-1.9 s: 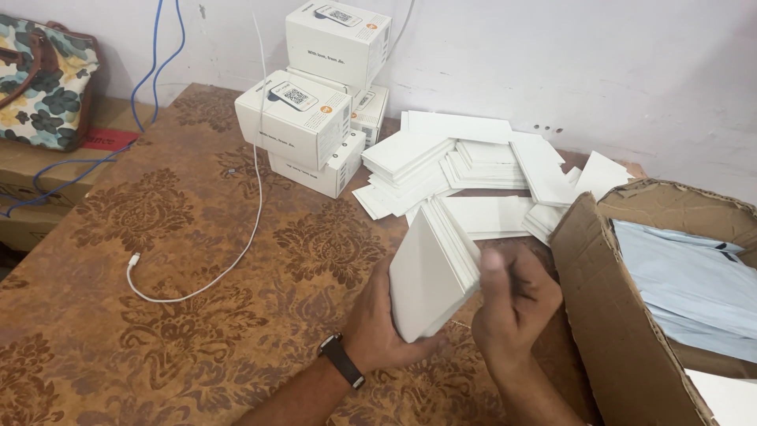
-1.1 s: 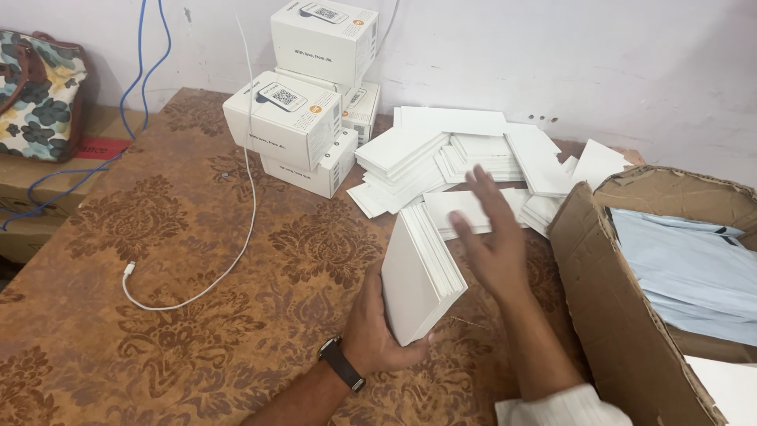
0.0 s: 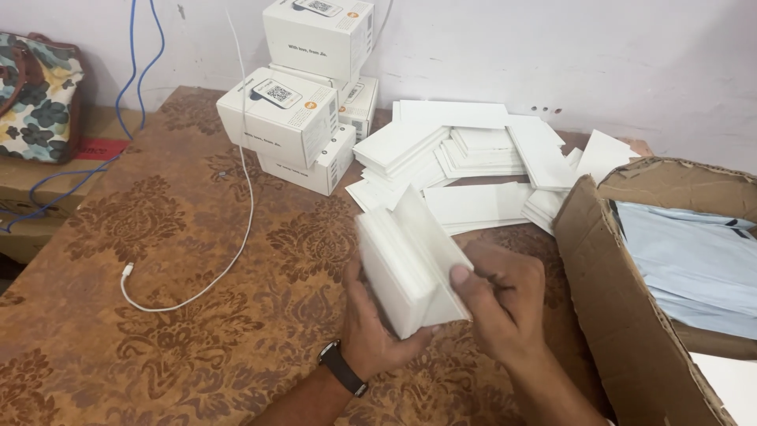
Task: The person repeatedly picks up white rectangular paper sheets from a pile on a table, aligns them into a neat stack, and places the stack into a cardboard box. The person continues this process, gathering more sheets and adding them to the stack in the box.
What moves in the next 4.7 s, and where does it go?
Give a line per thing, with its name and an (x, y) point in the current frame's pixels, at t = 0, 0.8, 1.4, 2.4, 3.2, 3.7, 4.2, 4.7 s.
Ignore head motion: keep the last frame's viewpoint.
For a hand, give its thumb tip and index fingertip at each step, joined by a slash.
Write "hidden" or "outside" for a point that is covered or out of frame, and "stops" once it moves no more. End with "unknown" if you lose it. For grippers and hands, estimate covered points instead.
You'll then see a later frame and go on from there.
stack of white paper sheets: (395, 270) (422, 283) (419, 285) (437, 280) (407, 285) (400, 272) (405, 272) (422, 268)
white paper sheet: (475, 202) (475, 202) (471, 218) (474, 265) hidden hidden hidden hidden
white paper sheet: hidden hidden hidden (477, 207) (472, 207) (476, 210) (481, 201) (463, 247)
left hand: (434, 324)/(382, 257) (428, 346)/(392, 252) (428, 339)/(389, 259) (441, 346)/(394, 253) (426, 333)/(375, 257) (422, 322)/(369, 255) (425, 322)/(374, 254) (438, 325)/(378, 244)
right hand: (460, 269)/(458, 290) (427, 355)/(424, 249) (442, 257)/(461, 225) (501, 271)/(496, 238) (446, 234)/(465, 201) (451, 233)/(472, 216) (485, 206)/(491, 202) (493, 253)/(493, 266)

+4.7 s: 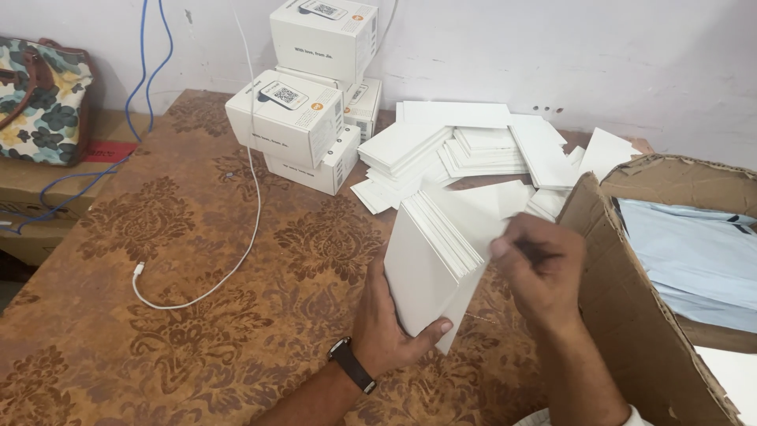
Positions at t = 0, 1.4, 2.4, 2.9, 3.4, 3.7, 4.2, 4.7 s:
stack of white paper sheets: (429, 264) (436, 281) (446, 274) (443, 275) (470, 288) (456, 281) (423, 275) (446, 286)
white paper sheet: hidden (466, 212) (521, 279) (481, 285) hidden hidden hidden hidden
left hand: (446, 320)/(385, 241) (440, 338)/(408, 257) (439, 336)/(413, 256) (455, 345)/(415, 258) (448, 353)/(421, 263) (447, 356)/(413, 260) (435, 349)/(405, 255) (447, 365)/(420, 269)
right hand: (501, 247)/(501, 260) (446, 248)/(461, 201) (449, 279)/(457, 261) (500, 304)/(486, 328) (461, 368)/(479, 286) (429, 376)/(436, 294) (432, 358)/(433, 279) (433, 367)/(414, 315)

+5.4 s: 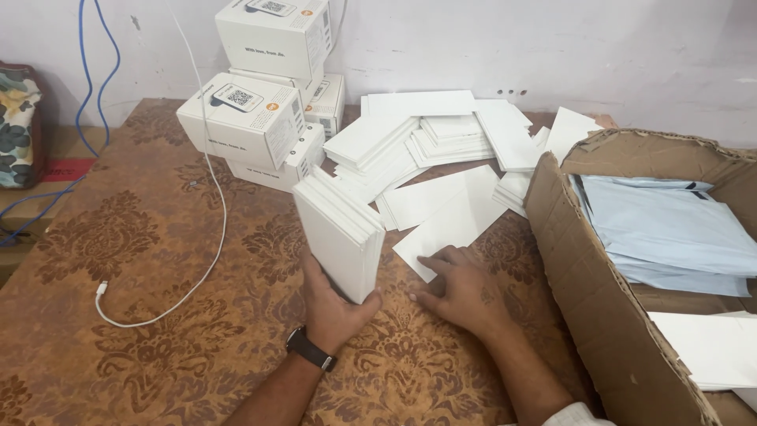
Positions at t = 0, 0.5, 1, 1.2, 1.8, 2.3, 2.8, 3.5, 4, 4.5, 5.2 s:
stack of white paper sheets: (339, 234) (347, 235) (350, 236) (354, 237) (352, 233) (357, 236) (409, 248) (393, 260) (350, 241) (347, 227) (367, 228)
white paper sheet: (450, 230) (420, 270) (438, 287) (445, 301) (461, 324) (467, 305) hidden hidden hidden hidden hidden
white paper sheet: (440, 195) (440, 195) (440, 195) (440, 195) (440, 195) (440, 195) (440, 195) (440, 195) (440, 195) (446, 212) (428, 321)
left hand: (374, 287)/(320, 240) (378, 292)/(329, 244) (378, 293)/(330, 241) (379, 294)/(337, 243) (379, 293)/(334, 236) (378, 295)/(338, 235) (406, 319)/(370, 241) (407, 329)/(371, 246) (381, 293)/(330, 241) (375, 281)/(323, 235) (377, 288)/(331, 239)
right hand: (411, 298)/(427, 258) (414, 362)/(404, 281) (414, 339)/(417, 279) (417, 352)/(415, 266) (418, 352)/(421, 279) (458, 270)/(478, 249) (426, 295)/(439, 265) (388, 347)/(409, 267) (413, 245)/(433, 208) (402, 267)/(418, 221) (447, 380)/(429, 290)

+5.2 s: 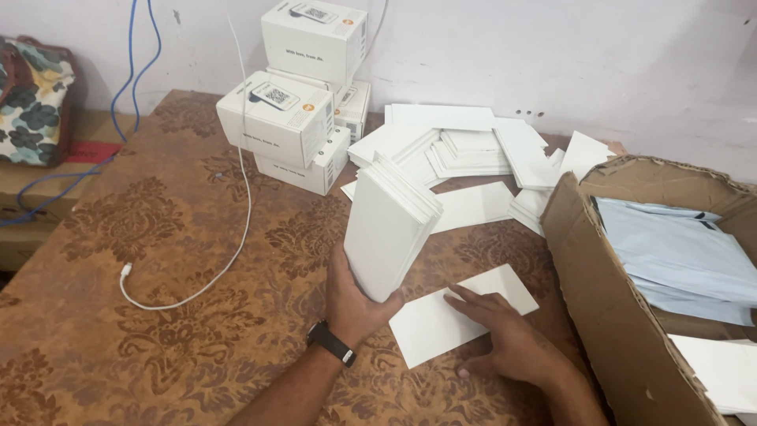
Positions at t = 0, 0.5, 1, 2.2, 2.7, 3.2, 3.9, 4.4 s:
stack of white paper sheets: (390, 228) (390, 231) (409, 244) (418, 268) (434, 277) (363, 233) (368, 235) (353, 236)
white paper sheet: (462, 315) (487, 332) (556, 278) hidden hidden hidden hidden hidden
white paper sheet: (464, 207) (464, 207) (464, 207) (464, 207) (464, 207) (450, 235) (454, 332) (469, 331)
left hand: (397, 287)/(355, 237) (398, 293)/(365, 242) (412, 304)/(379, 243) (436, 340)/(408, 257) (431, 345)/(412, 260) (395, 279)/(346, 239) (395, 284)/(349, 242) (393, 284)/(341, 237)
right hand: (462, 380)/(445, 292) (463, 359)/(479, 296) (543, 278)/(568, 273) (422, 342)/(426, 294) (481, 350)/(498, 225) (433, 250)/(457, 213) (451, 410)/(448, 288) (473, 399)/(474, 303)

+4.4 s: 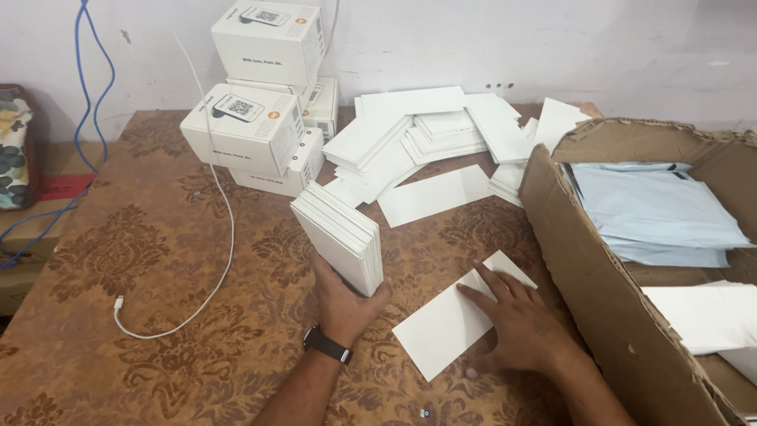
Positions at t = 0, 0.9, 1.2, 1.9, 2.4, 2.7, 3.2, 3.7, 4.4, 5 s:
stack of white paper sheets: (339, 238) (349, 242) (401, 258) (445, 275) (432, 275) (417, 273) (329, 235) (353, 234) (378, 245) (416, 268)
white paper sheet: (464, 315) (499, 230) (442, 277) hidden hidden hidden hidden hidden hidden hidden
white paper sheet: (434, 195) (434, 195) (434, 195) (434, 195) (434, 195) (434, 195) (436, 196) (449, 273) (472, 243) (464, 258)
left hand: (385, 280)/(328, 241) (390, 287)/(337, 235) (426, 320)/(383, 247) (423, 349)/(401, 259) (423, 336)/(401, 264) (418, 324)/(388, 256) (374, 275)/(305, 251) (380, 281)/(320, 246) (398, 296)/(357, 243) (420, 323)/(381, 252)
right hand: (473, 379)/(465, 287) (483, 236)/(497, 229) (430, 309)/(428, 266) (398, 347)/(400, 309) (394, 355)/(397, 295) (395, 343)/(394, 294) (399, 239)/(421, 193) (433, 306)/(441, 254) (458, 255)/(469, 245) (415, 329)/(414, 284)

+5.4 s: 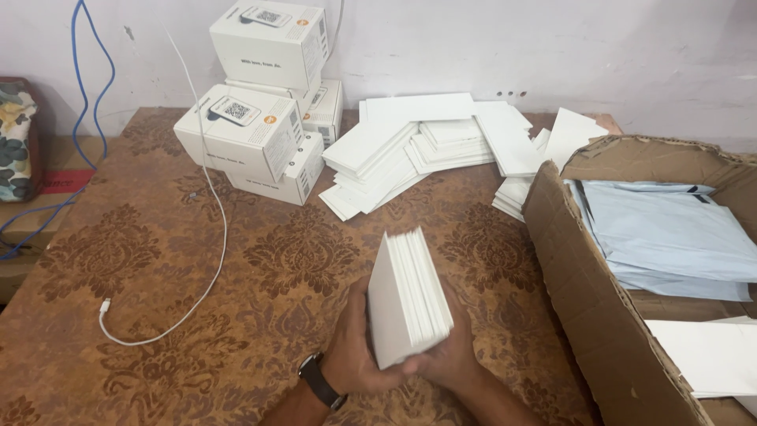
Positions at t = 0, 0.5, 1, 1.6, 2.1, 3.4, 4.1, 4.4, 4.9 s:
stack of white paper sheets: (408, 298) (429, 301) (446, 291) outside outside (678, 337) (699, 341) (686, 334) (739, 354)
left hand: (413, 358)/(380, 270) (422, 375)/(396, 273) (421, 379)/(404, 284) (397, 339)/(368, 264) (402, 320)/(380, 274) (402, 320)/(392, 290) (405, 322)/(391, 291) (406, 321)/(392, 288) (404, 314)/(391, 278)
right hand: (408, 363)/(415, 279) (393, 378)/(397, 310) (397, 365)/(402, 293) outside/(730, 373) outside (719, 411)/(664, 292) (709, 311)/(726, 264) (736, 315)/(748, 296) (687, 271)/(716, 205)

